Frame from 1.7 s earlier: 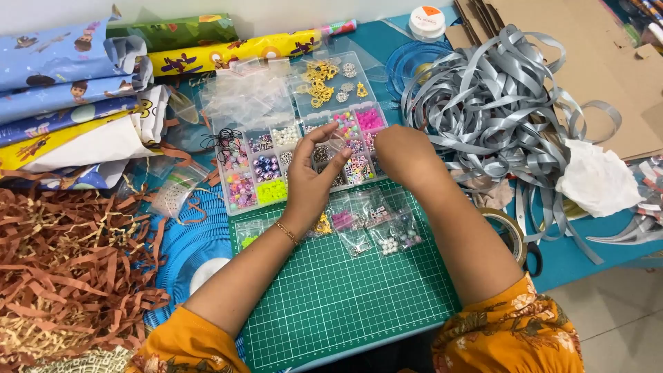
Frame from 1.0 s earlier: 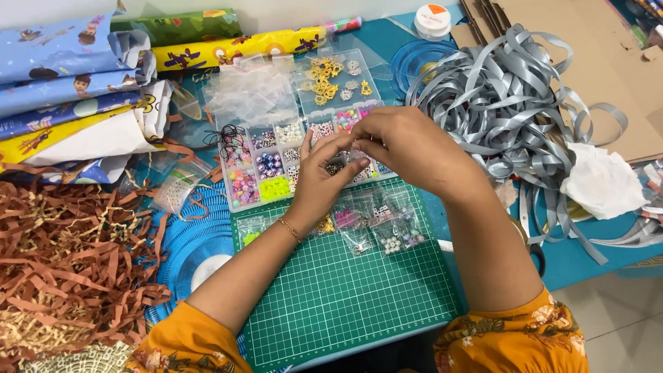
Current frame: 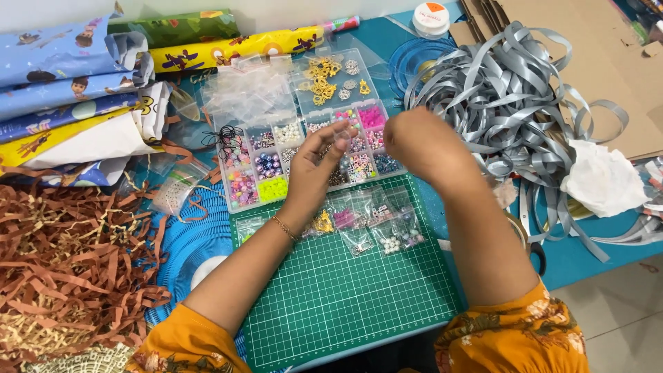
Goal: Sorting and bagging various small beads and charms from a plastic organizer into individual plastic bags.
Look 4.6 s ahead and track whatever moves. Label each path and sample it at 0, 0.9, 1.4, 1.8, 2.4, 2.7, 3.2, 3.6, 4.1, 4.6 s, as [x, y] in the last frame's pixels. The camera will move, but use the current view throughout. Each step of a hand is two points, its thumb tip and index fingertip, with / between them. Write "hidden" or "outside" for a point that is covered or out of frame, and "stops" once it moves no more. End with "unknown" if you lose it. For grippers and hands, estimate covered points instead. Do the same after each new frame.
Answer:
small clear zip bag with blue and pastel beads: [341, 141] [348, 143] [343, 146] [349, 139] [340, 142] [338, 142] [339, 143] [343, 147] [354, 154] [350, 154]
left hand: [346, 141]/[349, 123] [360, 154]/[353, 125] [355, 152]/[349, 125] [357, 152]/[350, 122] [349, 147]/[341, 120] [347, 146]/[340, 120] [346, 146]/[340, 120] [355, 153]/[345, 125] [364, 162]/[354, 130] [363, 159]/[354, 129]
right hand: [391, 149]/[390, 151] [384, 143]/[379, 143] [350, 138]/[340, 133] [367, 126]/[358, 121] [402, 239]/[395, 218] [408, 250]/[401, 230] [399, 241]/[394, 226] [392, 239]/[389, 234] [416, 156]/[412, 153] [449, 215]/[450, 209]

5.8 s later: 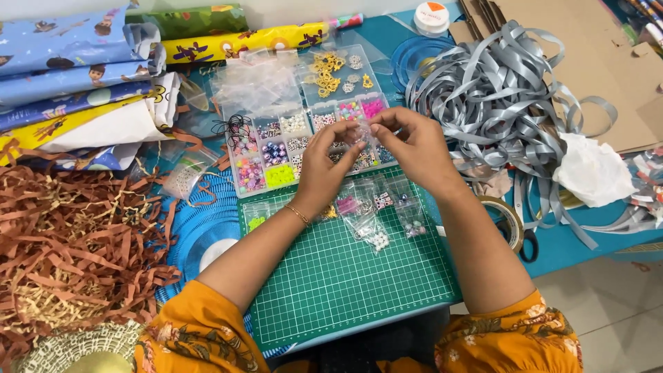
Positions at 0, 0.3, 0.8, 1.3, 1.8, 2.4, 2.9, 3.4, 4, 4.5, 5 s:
small clear zip bag with blue and pastel beads: [362, 135] [360, 141] [361, 143] [366, 151] [346, 222] [343, 228] [343, 228] [343, 228] hidden hidden hidden
small empty clear zip bag: hidden hidden hidden hidden hidden hidden hidden [276, 64] [283, 212] [299, 224] [299, 224]
left hand: [365, 145]/[359, 126] [362, 136]/[361, 128] [362, 136]/[359, 135] [363, 142]/[361, 140] [355, 166]/[350, 128] [349, 305]/[351, 275] [308, 254]/[310, 243] [307, 253]/[311, 240] [274, 209]/[287, 194] [299, 230]/[300, 227] [297, 228]/[294, 228]
right hand: [373, 128]/[369, 122] [365, 134]/[360, 131] [368, 137]/[364, 135] [374, 145]/[371, 144] [351, 210]/[344, 204] [371, 192]/[364, 167] [274, 85]/[273, 69] [268, 56]/[264, 55] [284, 234]/[283, 222] [300, 227]/[301, 216] [301, 230]/[303, 222]

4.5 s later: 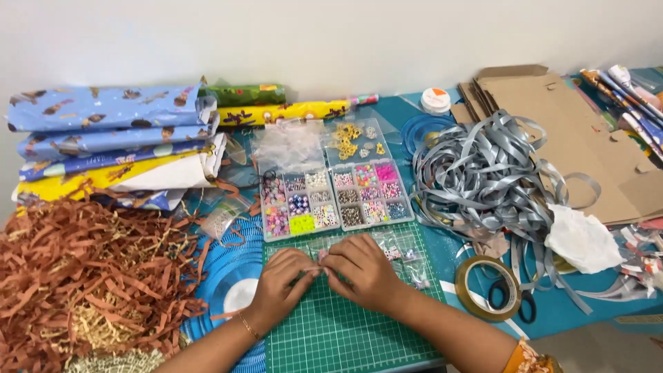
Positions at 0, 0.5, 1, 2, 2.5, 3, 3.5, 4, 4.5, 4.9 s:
left hand: [320, 273]/[320, 271] [318, 271]/[315, 271] [315, 268]/[310, 260] [313, 267]/[314, 261] [318, 266]/[311, 272] [323, 271]/[313, 245] [324, 270]/[317, 252] [323, 275]/[322, 255] stops
right hand: [322, 270]/[323, 261] [321, 273]/[324, 266] [321, 269]/[320, 264] [319, 262]/[325, 264] [321, 263]/[332, 271] [327, 259]/[338, 270] [322, 262]/[330, 272] [312, 278]/[320, 270] stops

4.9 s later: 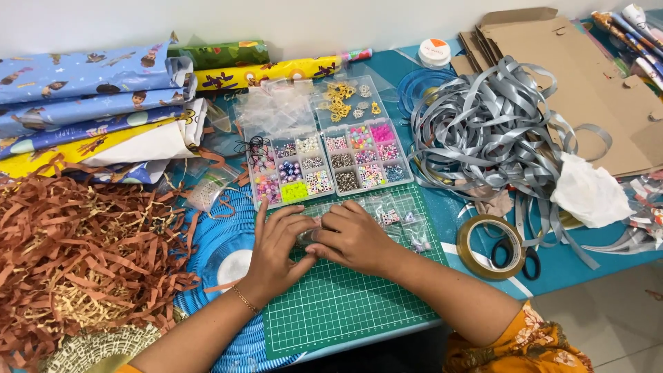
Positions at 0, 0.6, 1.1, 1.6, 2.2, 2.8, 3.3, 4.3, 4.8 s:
left hand: [320, 247]/[317, 224] [319, 245]/[312, 221] [321, 242]/[310, 218] [322, 244]/[311, 222] [322, 244]/[311, 222] [317, 241]/[305, 217] stops
right hand: [307, 249]/[316, 240] [308, 245]/[315, 237] [336, 206]/[337, 201] [390, 174]/[380, 170] [391, 175]/[383, 173] [382, 167]/[377, 158] [384, 159]/[378, 150] [409, 167]/[397, 160] [405, 166]/[398, 159]

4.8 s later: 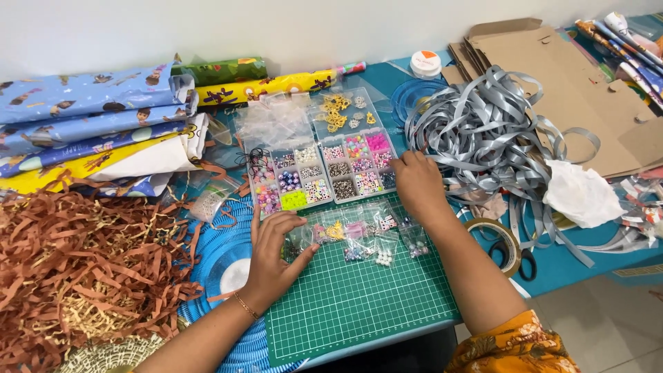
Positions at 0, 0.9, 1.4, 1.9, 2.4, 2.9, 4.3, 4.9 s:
right hand: [401, 173]/[394, 166] [327, 203]/[330, 201] [363, 182]/[354, 170] [383, 150]/[415, 113] [352, 184]/[346, 178] [349, 167]/[347, 167] [416, 147]/[397, 154] [411, 153]/[393, 153]

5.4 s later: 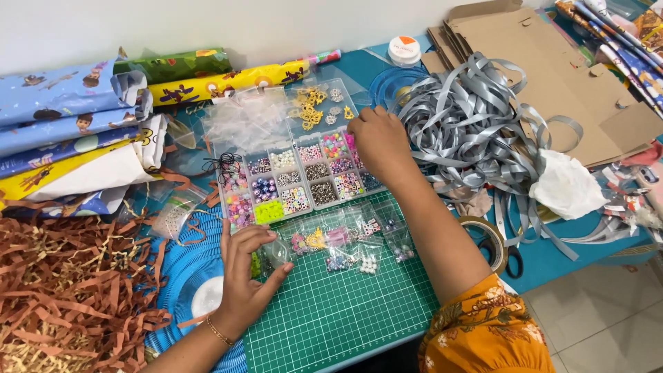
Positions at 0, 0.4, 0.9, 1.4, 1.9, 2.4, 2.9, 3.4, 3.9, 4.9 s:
small empty clear zip bag: [277, 252] [275, 252] [280, 256] [255, 246] [266, 261] [244, 240] [257, 237] [246, 238] stops
left hand: [290, 264]/[274, 239] [290, 265]/[273, 239] [300, 266]/[282, 243] [268, 254]/[243, 235] [279, 277]/[267, 258] [260, 244]/[240, 220] [268, 246]/[251, 225] [258, 245]/[242, 224] stops
right hand: [365, 135]/[353, 131] [334, 147]/[334, 143] [345, 159]/[338, 145] [354, 178]/[348, 144] [370, 165]/[366, 162] [369, 157]/[365, 154] [374, 151]/[365, 147] [376, 158]/[369, 157] [387, 157]/[381, 149] [405, 112]/[424, 57]

